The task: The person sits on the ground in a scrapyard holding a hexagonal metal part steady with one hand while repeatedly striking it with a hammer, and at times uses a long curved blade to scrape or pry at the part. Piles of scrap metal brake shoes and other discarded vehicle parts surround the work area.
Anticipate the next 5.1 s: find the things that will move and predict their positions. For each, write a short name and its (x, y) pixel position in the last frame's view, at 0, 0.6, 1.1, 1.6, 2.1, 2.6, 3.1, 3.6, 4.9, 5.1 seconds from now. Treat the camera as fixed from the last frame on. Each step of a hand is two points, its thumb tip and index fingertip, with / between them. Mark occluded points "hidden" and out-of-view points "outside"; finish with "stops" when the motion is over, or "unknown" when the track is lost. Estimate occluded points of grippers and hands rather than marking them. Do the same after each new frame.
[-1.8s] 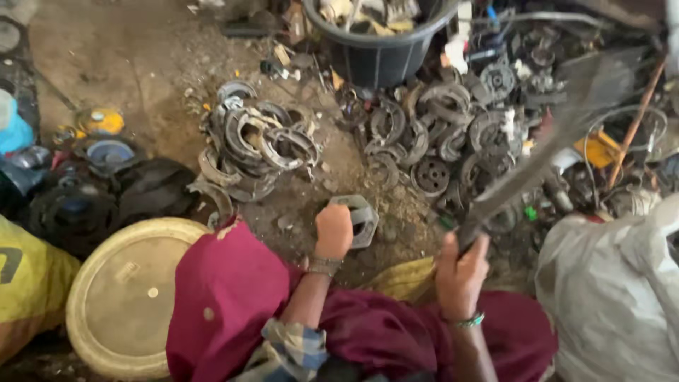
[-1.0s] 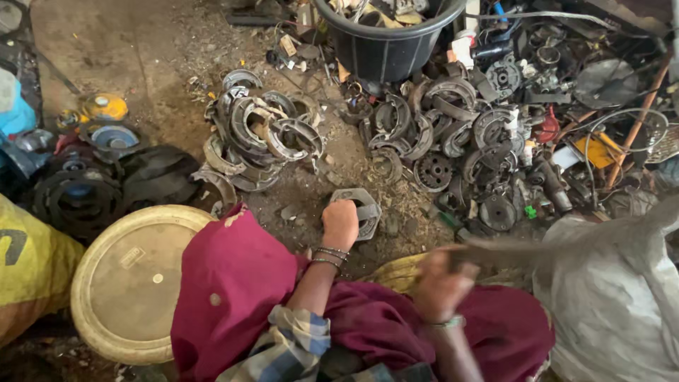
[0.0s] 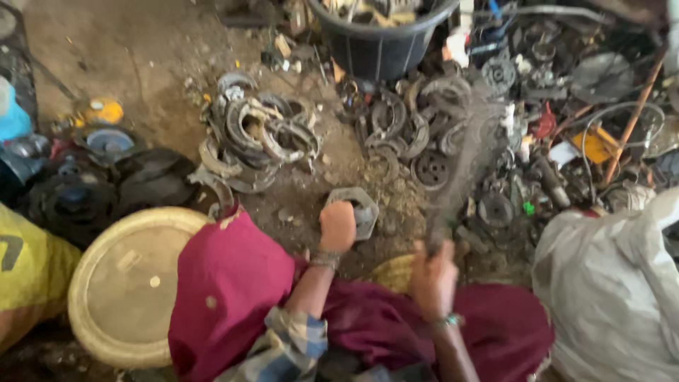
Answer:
long curved machete: (463, 175) (445, 167) (401, 201) (387, 210) (381, 220) (402, 200) (429, 207) (434, 208) (390, 196) (475, 184)
right hand: (418, 249)/(434, 246) (412, 246)/(423, 240) (394, 257)/(405, 252) (390, 258)/(401, 249) (389, 258)/(401, 247) (395, 258)/(407, 252) (402, 256)/(413, 256) (403, 258)/(419, 252) (389, 254)/(402, 254) (412, 246)/(423, 247)

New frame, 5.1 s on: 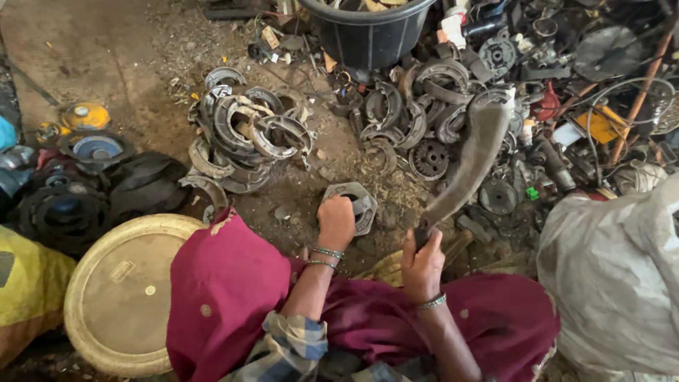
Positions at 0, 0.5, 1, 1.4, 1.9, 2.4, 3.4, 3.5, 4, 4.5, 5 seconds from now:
long curved machete: (470, 172) (488, 147) (505, 138) (418, 146) (413, 152) (408, 169) (398, 185) (421, 154) (407, 174) (400, 185) (388, 192)
curved metal brake shoe: (358, 207) (358, 203) (358, 201) (359, 199) (362, 198) stops
left hand: (345, 207)/(345, 212) (345, 205)/(345, 209) (347, 201)/(347, 205) (345, 197)/(346, 202) (351, 199)/(351, 202) (352, 200)/(352, 203) (356, 196)/(356, 200) (354, 196)/(353, 201) (357, 197)/(357, 201) (355, 195)/(355, 199) (354, 194)/(354, 196)
right hand: (408, 239)/(419, 240) (416, 229)/(430, 221) (425, 217)/(434, 218) (402, 220)/(417, 217) (404, 221)/(416, 219) (400, 224)/(415, 219) (394, 233)/(404, 225) (407, 235)/(416, 225) (400, 234)/(414, 229) (396, 235)/(411, 225) (391, 247)/(405, 232)

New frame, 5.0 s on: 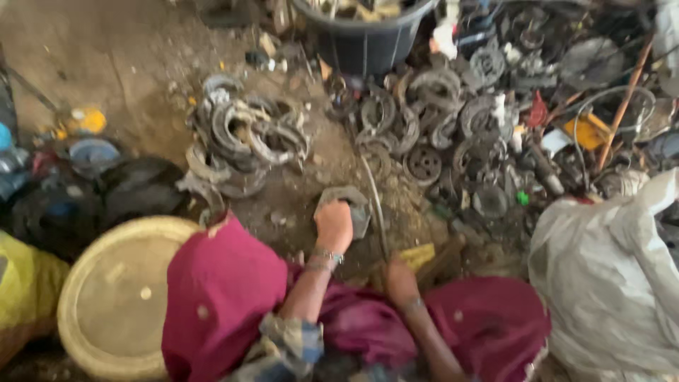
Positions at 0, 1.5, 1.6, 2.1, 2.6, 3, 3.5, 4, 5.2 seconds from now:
long curved machete: (377, 207) (387, 209) (386, 210) (393, 205) (424, 197) (400, 213) (402, 212) (472, 209) (537, 176)
curved metal brake shoe: (354, 213) (357, 197) (359, 197) (361, 198) (368, 201) (362, 200) stops
left hand: (343, 209)/(344, 211) (353, 190)/(344, 181) (351, 190)/(345, 182) (355, 197)/(354, 194) (367, 202)/(360, 197) (365, 203)/(358, 199) (366, 204)/(358, 200) (365, 202)/(355, 195) (360, 199)/(358, 199)
right hand: (380, 262)/(394, 246) (379, 259)/(387, 255) (378, 260)/(387, 257) (384, 258)/(392, 257) (411, 262)/(421, 256) (402, 273)/(412, 260) (398, 269)/(405, 257) (408, 262)/(417, 255) (439, 254)/(446, 247)

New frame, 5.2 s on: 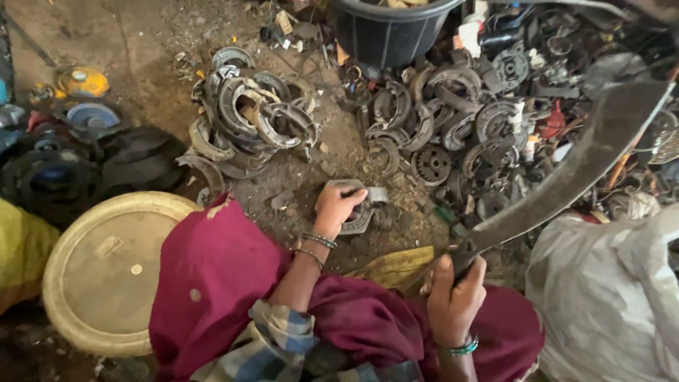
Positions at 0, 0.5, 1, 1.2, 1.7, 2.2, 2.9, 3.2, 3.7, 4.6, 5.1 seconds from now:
long curved machete: (557, 189) (416, 211) (395, 214) (484, 194) (424, 188) (423, 219) (441, 196) (521, 215) (559, 221) (390, 211) (392, 203)
right hand: (444, 256)/(452, 250) (403, 272)/(411, 269) (387, 265)/(396, 263) (429, 267)/(438, 265) (404, 266)/(416, 261) (401, 268)/(416, 260) (413, 267)/(420, 265) (423, 267)/(430, 261) (447, 269)/(453, 263) (379, 267)/(392, 257) (389, 266)/(396, 256)

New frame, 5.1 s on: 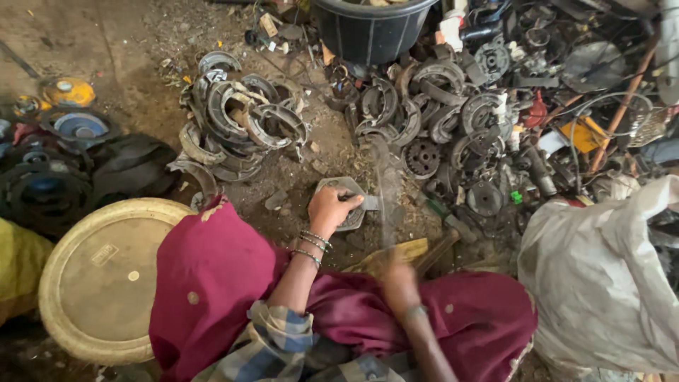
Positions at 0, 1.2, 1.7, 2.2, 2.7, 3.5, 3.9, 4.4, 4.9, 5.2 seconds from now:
long curved machete: (387, 199) (386, 205) (446, 209) (568, 289) (556, 205) (490, 175) (565, 195) (571, 202) (427, 196) (495, 236)
right hand: (387, 262)/(393, 251) (380, 267)/(388, 258) (396, 261)/(402, 256) (439, 263)/(443, 259) (443, 255)/(453, 246) (424, 244)/(431, 240) (447, 254)/(453, 252) (445, 263)/(452, 254) (402, 264)/(411, 258) (409, 261)/(419, 254)

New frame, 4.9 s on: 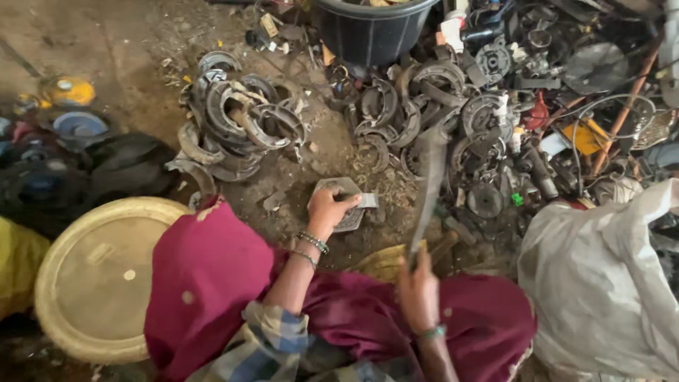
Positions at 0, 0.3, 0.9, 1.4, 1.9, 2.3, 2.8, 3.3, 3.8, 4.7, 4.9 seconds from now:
long curved machete: (429, 196) (497, 236) (473, 213) (582, 272) (574, 226) (404, 185) (382, 202) (383, 197) (510, 245) (432, 177) (579, 233)
right hand: (403, 264)/(413, 258) (410, 261)/(420, 255) (404, 257)/(409, 256) (449, 260)/(456, 256) (459, 257)/(467, 255) (390, 250)/(401, 247) (382, 254)/(391, 236) (392, 256)/(394, 235) (421, 249)/(432, 241) (410, 250)/(422, 242) (444, 245)/(457, 240)

